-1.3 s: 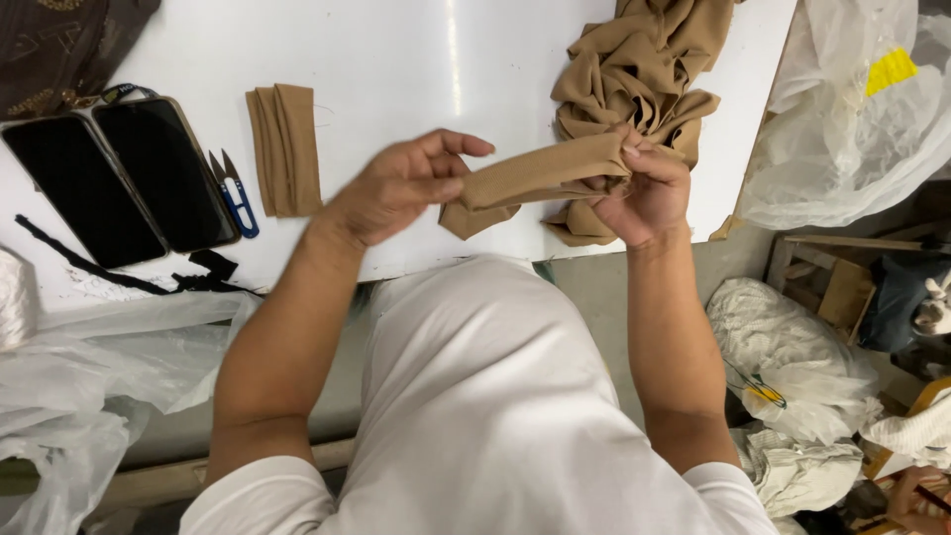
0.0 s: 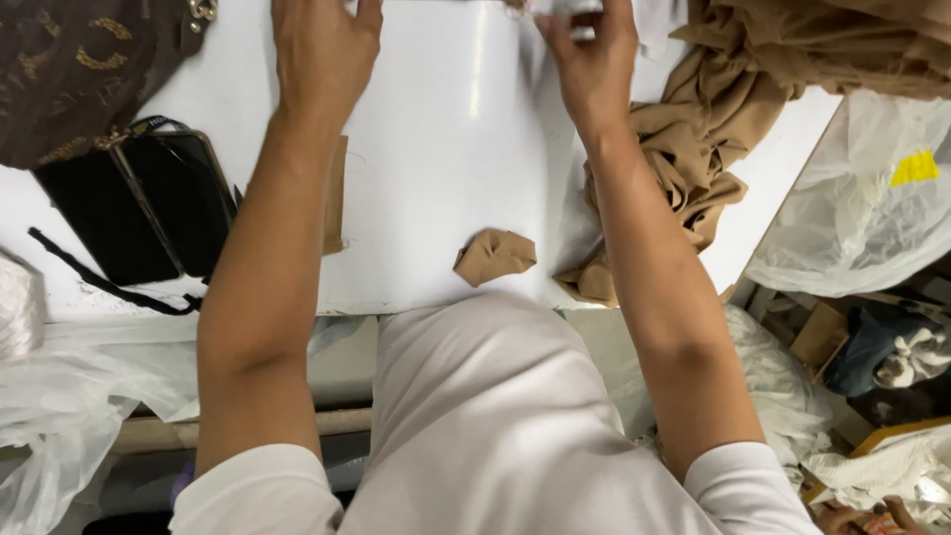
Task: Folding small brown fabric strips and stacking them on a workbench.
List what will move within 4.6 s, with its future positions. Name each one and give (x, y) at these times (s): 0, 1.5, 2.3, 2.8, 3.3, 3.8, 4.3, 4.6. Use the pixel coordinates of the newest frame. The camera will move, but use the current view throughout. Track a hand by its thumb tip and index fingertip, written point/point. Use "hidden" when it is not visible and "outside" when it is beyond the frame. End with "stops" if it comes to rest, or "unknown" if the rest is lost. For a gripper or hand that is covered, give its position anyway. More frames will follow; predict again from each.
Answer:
brown fabric strip: (495, 256) (600, 316) (590, 315) (545, 285) (448, 18) (446, 47) stops
right hand: (540, 18)/(566, 3) (664, 313)/(650, 325) (632, 325)/(629, 330) (607, 285)/(619, 295) (510, 27)/(529, 4) (620, 115)/(636, 104) (646, 295)/(668, 293) (621, 286)/(651, 279)

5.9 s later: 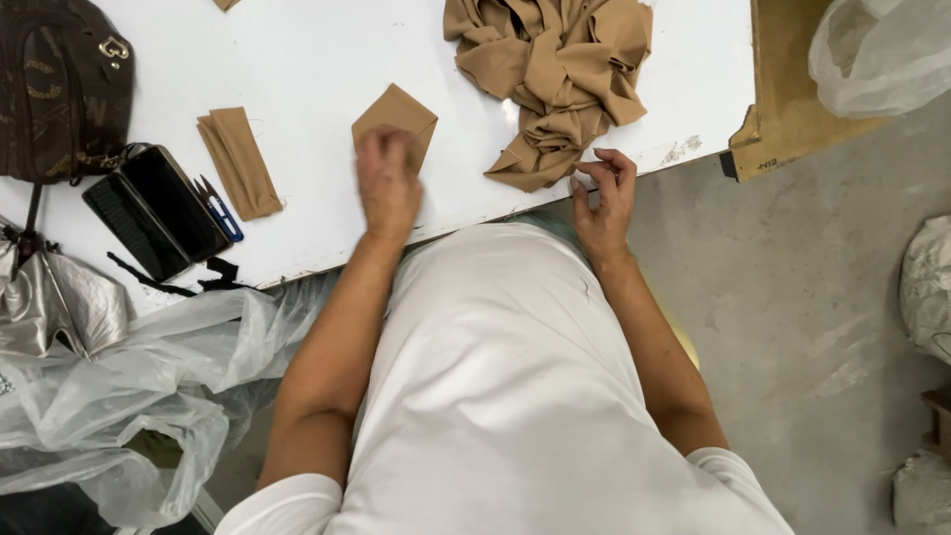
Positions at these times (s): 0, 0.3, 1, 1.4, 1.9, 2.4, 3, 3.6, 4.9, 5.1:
brown fabric strip: (395, 128) (391, 137) (475, 181) (507, 168) (517, 170) (491, 160) (477, 177) (429, 190) (249, 151) (249, 153)
left hand: (408, 159)/(415, 143) (373, 156)/(375, 154) (454, 158)/(456, 166) (475, 173)/(463, 151) (483, 190)/(491, 164) (399, 148)/(421, 124) (418, 153)/(400, 141) (359, 188)/(362, 170) (262, 213)/(246, 204) (265, 207)/(236, 197)
right hand: (576, 176)/(578, 165) (566, 180)/(562, 174) (469, 225)/(490, 169) (540, 161)/(525, 137) (540, 166)/(511, 148) (589, 160)/(551, 155) (533, 163)/(507, 168) (489, 173)/(487, 177) (221, 103)/(212, 107) (226, 100)/(229, 90)

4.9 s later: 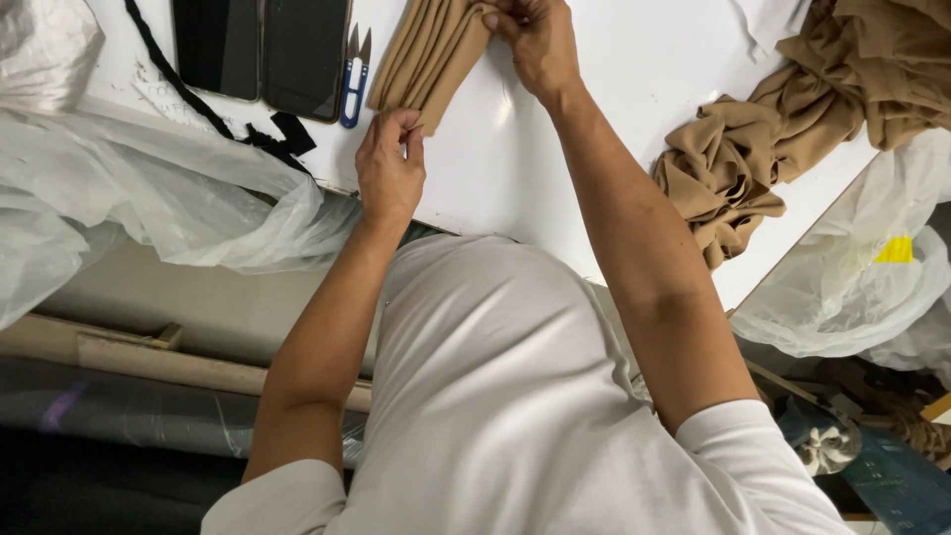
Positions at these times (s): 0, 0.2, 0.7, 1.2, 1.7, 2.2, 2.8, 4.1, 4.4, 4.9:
brown fabric strip: hidden hidden hidden (647, 256) (653, 253) (604, 208) (578, 208) (652, 283) (660, 283) (685, 305)
left hand: (414, 134)/(416, 119) (420, 130)/(412, 105) (441, 224)/(445, 221) (536, 162)/(534, 160) (620, 269)/(630, 233) (572, 190)/(560, 176) (539, 187)/(544, 173) (663, 228)/(660, 233) (642, 241)/(639, 238) (662, 272)/(665, 250)
right hand: (487, 14)/(482, 14) (484, 8)/(503, 7) (635, 235)/(641, 233) (631, 258)/(633, 255) (690, 264)/(681, 258) (596, 237)/(611, 227) (588, 242)/(590, 234) (669, 286)/(653, 268) (693, 292)/(682, 275) (734, 305)/(728, 308)

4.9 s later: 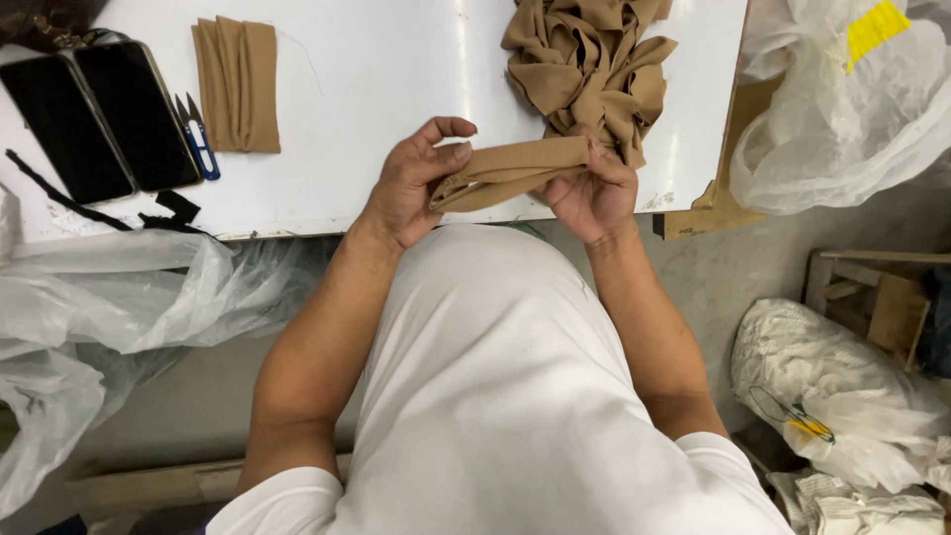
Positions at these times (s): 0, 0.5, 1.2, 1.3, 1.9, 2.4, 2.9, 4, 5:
brown fabric strip: hidden hidden hidden hidden outside hidden hidden (328, 95) (279, 90)
brown fabric strip: (513, 168) (486, 190) (424, 186) (395, 186) (276, 80) (268, 85) stops
left hand: (471, 147)/(472, 128) (427, 142)/(434, 108) (345, 180)/(345, 163) (336, 191)/(331, 176) (274, 149)/(243, 124) (270, 144)/(237, 133) outside (311, 149)/(313, 156) (282, 166)/(276, 164)
right hand: (583, 146)/(582, 155) (521, 199)/(508, 205) (479, 160)/(469, 158) (445, 156)/(437, 147) (297, 25)/(249, 15) (370, 22)/(369, 12) (513, 192)/(507, 184) (439, 146)/(436, 133) (296, 47)/(296, 42)

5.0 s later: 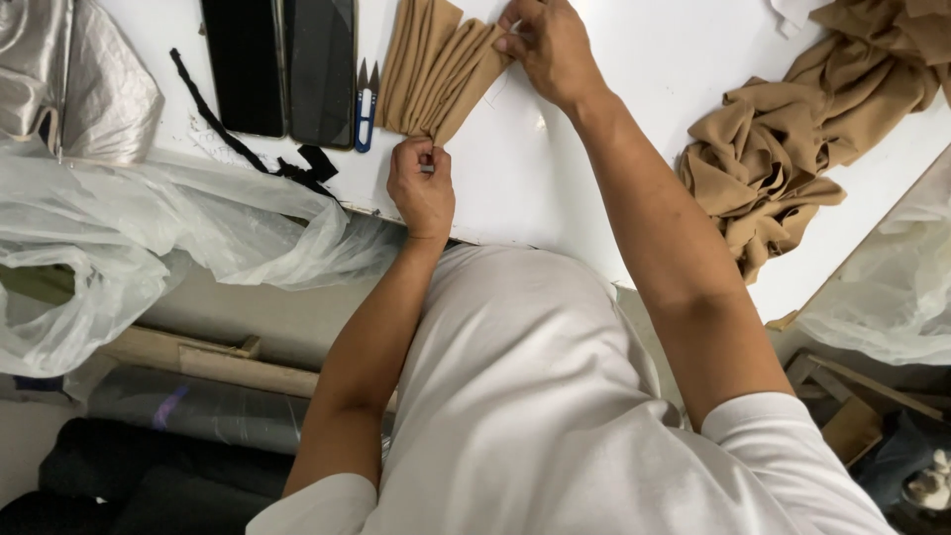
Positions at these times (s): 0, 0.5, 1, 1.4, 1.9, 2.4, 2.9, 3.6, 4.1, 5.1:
brown fabric strip: (473, 86) (549, 148) (544, 148) (550, 169) (550, 173) (547, 168) (599, 63) outside stops
brown fabric strip: (449, 74) (545, 103) (545, 103) (545, 103) (472, 45) (456, 40) (440, 57) stops
brown fabric strip: (461, 80) (548, 120) (548, 120) (548, 120) (488, 59) (478, 41) (460, 59) stops
heap of crumpled brown fabric strips: (761, 166) (761, 166) (761, 166) (761, 166) (761, 166) (761, 166) (761, 166) (761, 166) (761, 166) (827, 220)
left hand: (434, 153)/(432, 152) (492, 158)/(490, 145) (482, 140)/(482, 138) (493, 146)/(484, 134) (451, 81)/(435, 63) (465, 85)/(489, 64) (536, 74)/(540, 73) (590, 119)/(593, 115) (659, 258)/(672, 245) (749, 217)/(748, 192)
right hand: (501, 41)/(506, 38) (594, 149)/(616, 143) (602, 147)/(605, 150) (606, 173)/(608, 174) (607, 171)/(609, 160) (594, 158)/(602, 147) (655, 34)/(662, 25) (623, 202)/(625, 196) (722, 304)/(731, 300) (800, 315)/(821, 308)

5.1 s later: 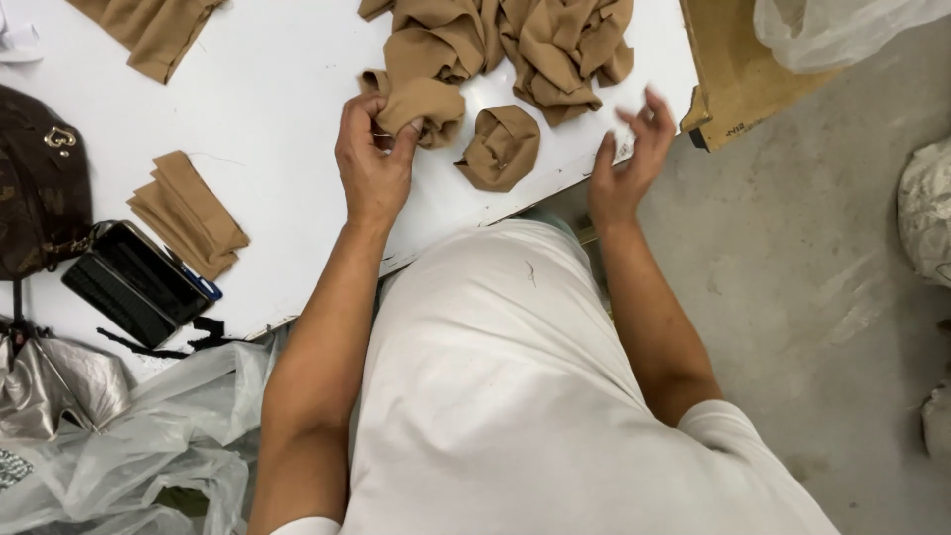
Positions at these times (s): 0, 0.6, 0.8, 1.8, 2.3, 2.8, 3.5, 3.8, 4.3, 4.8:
brown fabric strip: (413, 107) (412, 106) (411, 106) (377, 128) (359, 133) (354, 151) (344, 166) stops
brown fabric strip: hidden hidden hidden hidden hidden hidden (439, 195) (437, 208) (498, 222) (450, 264)
heap of crumpled brown fabric strips: (505, 45) (503, 68) (503, 68) (517, 65) stops
left hand: (414, 121)/(392, 106) (389, 133)/(379, 122) (415, 147)/(404, 130) (322, 126)/(333, 130) (333, 176)/(325, 176) (345, 141)/(354, 153) (428, 200)/(432, 168) (434, 215)/(430, 177) (465, 252)/(443, 200) (439, 272)/(427, 265)
right hand: (611, 130)/(612, 109) (518, 172)/(509, 142) (525, 162)/(514, 150) (505, 143)/(490, 130) (511, 154)/(517, 113) (503, 162)/(504, 139) (454, 195)/(447, 139) (464, 190)/(445, 189) (517, 186)/(523, 179) (435, 258)/(436, 239)

